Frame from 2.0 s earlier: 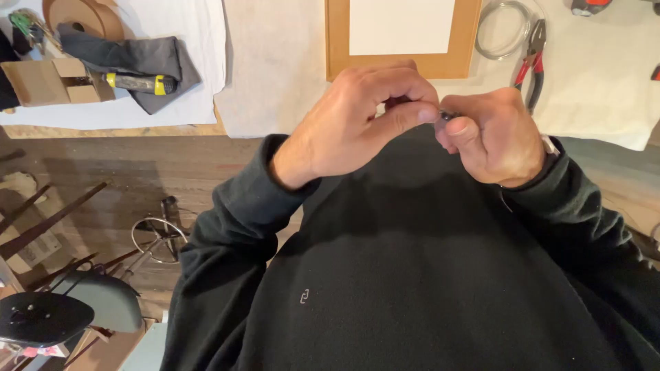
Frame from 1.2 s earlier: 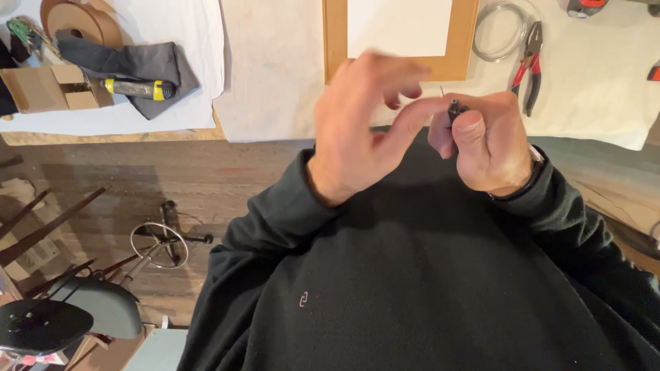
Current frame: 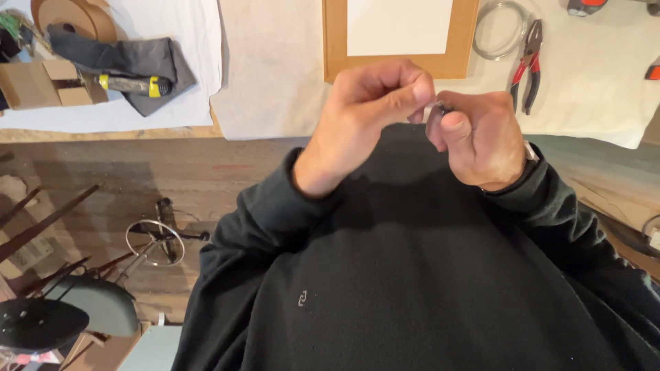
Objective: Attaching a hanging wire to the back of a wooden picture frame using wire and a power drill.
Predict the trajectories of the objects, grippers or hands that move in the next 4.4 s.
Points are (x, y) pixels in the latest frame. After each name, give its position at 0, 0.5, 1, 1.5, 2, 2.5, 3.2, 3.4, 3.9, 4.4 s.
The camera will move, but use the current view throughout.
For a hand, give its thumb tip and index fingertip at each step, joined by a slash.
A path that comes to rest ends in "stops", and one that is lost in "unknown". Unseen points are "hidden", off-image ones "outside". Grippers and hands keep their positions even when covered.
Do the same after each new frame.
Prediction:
small red-handled needle-nose pliers: (444, 110) (450, 112) (451, 109) (455, 109) (449, 106) (444, 122) (448, 121) (452, 119) stops
length of thin hanging wire: (435, 104) (382, 26) (442, 101) (448, 101) (445, 92) (436, 110) (440, 99) (440, 102) (453, 101) (446, 99)
left hand: (422, 93)/(426, 105) (436, 96)/(441, 85) (432, 104)/(435, 96) (441, 103)/(436, 104) (428, 96)/(439, 78) (429, 105)/(434, 102) (426, 96)/(431, 93) (433, 102)/(432, 95) (436, 97)/(440, 98) (431, 95)/(435, 90)
right hand: (442, 113)/(441, 146) (450, 116)/(444, 141) (449, 111)/(451, 145) (454, 113)/(447, 144) (443, 109)/(446, 144) (450, 116)/(454, 167) (464, 106)/(436, 154) (468, 105)/(451, 156) (488, 102)/(454, 159) (486, 109)/(448, 157)

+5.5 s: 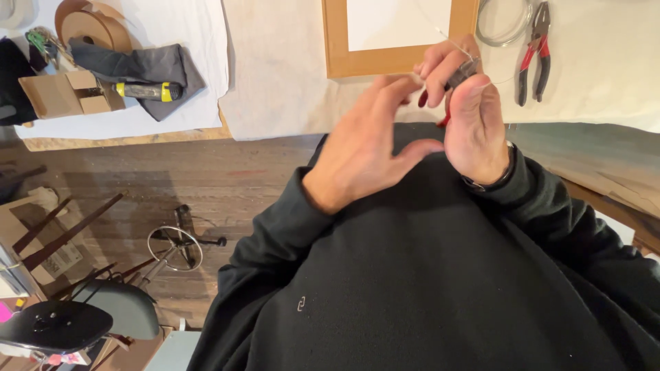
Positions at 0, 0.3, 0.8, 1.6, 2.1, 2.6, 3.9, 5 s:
small red-handled needle-nose pliers: (454, 82) (412, 102) (416, 97) (429, 72) (435, 67) (447, 63) (466, 96) (447, 92)
large pliers with red and black handles: (537, 50) (537, 50) (537, 50) (533, 61) (571, 58) outside (500, 71) (486, 95)
length of thin hanging wire: (445, 36) (488, 39) (563, 45) (636, 98) (653, 94) outside (646, 119) (589, 40)
left hand: (438, 147)/(415, 82) (415, 119)/(412, 79) (410, 120)/(435, 100) (422, 60)/(426, 102) (428, 55)/(433, 98) (433, 41)/(439, 98) (459, 73)/(452, 129) (469, 104)/(437, 100)
right hand: (481, 87)/(432, 106) (418, 108)/(398, 111) (460, 56)/(445, 61) (538, 75)/(549, 59) (568, 73)/(572, 84) outside (479, 62)/(489, 50) (452, 102)/(459, 83)

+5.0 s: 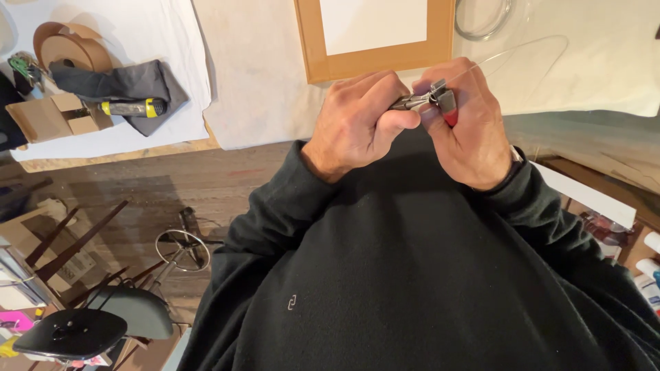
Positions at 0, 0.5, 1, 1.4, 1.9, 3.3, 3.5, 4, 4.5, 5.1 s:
small red-handled needle-nose pliers: (404, 103) (406, 105) (411, 108) (409, 107) (414, 108) (433, 124) (432, 122) (423, 96) (400, 83) (328, 114)
large pliers with red and black handles: (445, 101) (446, 100) (451, 99) (447, 96) (451, 97) (471, 68) (471, 69) (544, 43) (558, 40) (573, 37)
length of thin hanging wire: (541, 40) (560, 45) (567, 51) (561, 44) (580, 64) (575, 127) (570, 125) (574, 148) (456, 60) (333, 92)
left hand: (423, 116)/(398, 109) (427, 117)/(404, 110) (431, 119)/(407, 113) (427, 119)/(405, 113) (425, 117)/(407, 126) (410, 108)/(409, 164) (410, 107)/(408, 163) (401, 94)/(400, 141) (390, 92)/(384, 128) (315, 125)/(326, 114)
right hand: (419, 106)/(422, 88) (421, 101)/(425, 92) (415, 91)/(429, 92) (414, 94)/(423, 78) (407, 94)/(429, 92) (439, 44)/(445, 47) (443, 43)/(453, 47) (533, 49)/(543, 44) (471, 50)/(479, 20) (343, 86)/(346, 83)

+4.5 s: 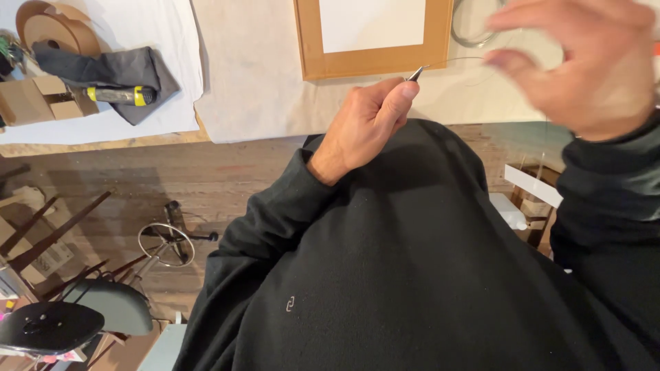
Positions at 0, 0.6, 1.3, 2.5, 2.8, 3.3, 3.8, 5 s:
small red-handled needle-nose pliers: (410, 80) (325, 106) (234, 55) (225, 58) stops
length of thin hanging wire: (480, 58) (344, 83) (360, 123) (348, 31) (372, 25) (382, 21) (353, 4) (390, 17)
left hand: (409, 86)/(398, 123) (324, 116)/(336, 105) (220, 56)/(215, 47) (286, 34)/(284, 37) (295, 33)/(292, 37) (301, 32)/(294, 33) (309, 33)/(307, 26) (368, 36)/(362, 31)
right hand: (491, 50)/(503, 20) (355, 78)/(359, 75) (305, 37)/(309, 39) (401, 32)/(407, 29) (450, 29)/(454, 27) (461, 28)/(464, 30) (467, 2)/outside (396, 5)/(391, 3)

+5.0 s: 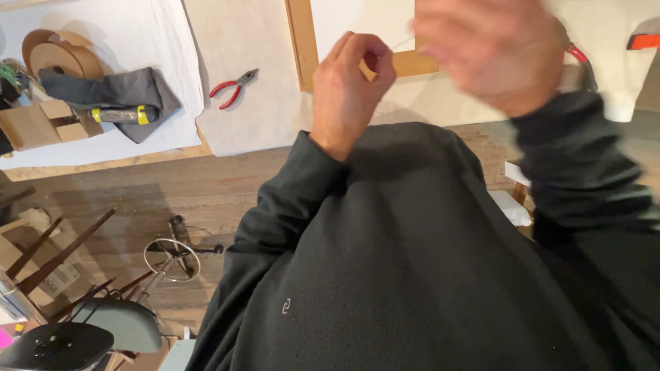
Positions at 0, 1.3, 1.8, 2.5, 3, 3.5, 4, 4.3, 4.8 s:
length of thin hanging wire: (404, 42) (392, 88) (302, 21) (341, 75) (364, 78) (368, 64) (323, 82) (309, 71) (296, 50)
left hand: (383, 61)/(379, 57) (319, 152)/(323, 174) (259, 98)/(278, 116) (343, 81)/(349, 99) (339, 108)/(343, 128) (294, 113)/(306, 129) (313, 93)/(315, 105) (297, 83)/(297, 89) (265, 71)/(270, 74)
right hand: (410, 31)/(405, 30) outside unknown

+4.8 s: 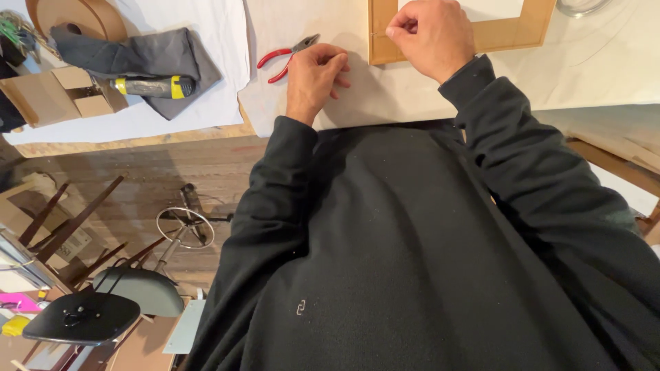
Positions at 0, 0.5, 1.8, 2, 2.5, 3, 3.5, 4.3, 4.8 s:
length of thin hanging wire: (384, 34) (377, 32) (493, 9) (493, 8) (495, 5) (496, 5) (492, 4) (493, 9) (493, 10)
left hand: (343, 58)/(347, 61) (366, 34)/(362, 38) (397, 29)/(391, 33) stops
right hand: (395, 31)/(398, 32) (392, 32)/(396, 36) (581, 12)/(585, 10) (581, 10)/(584, 9) (583, 9)/(584, 9) (583, 16)/(581, 19) (580, 15)/(580, 19) (581, 15)/(584, 21) (585, 11)/(584, 14)

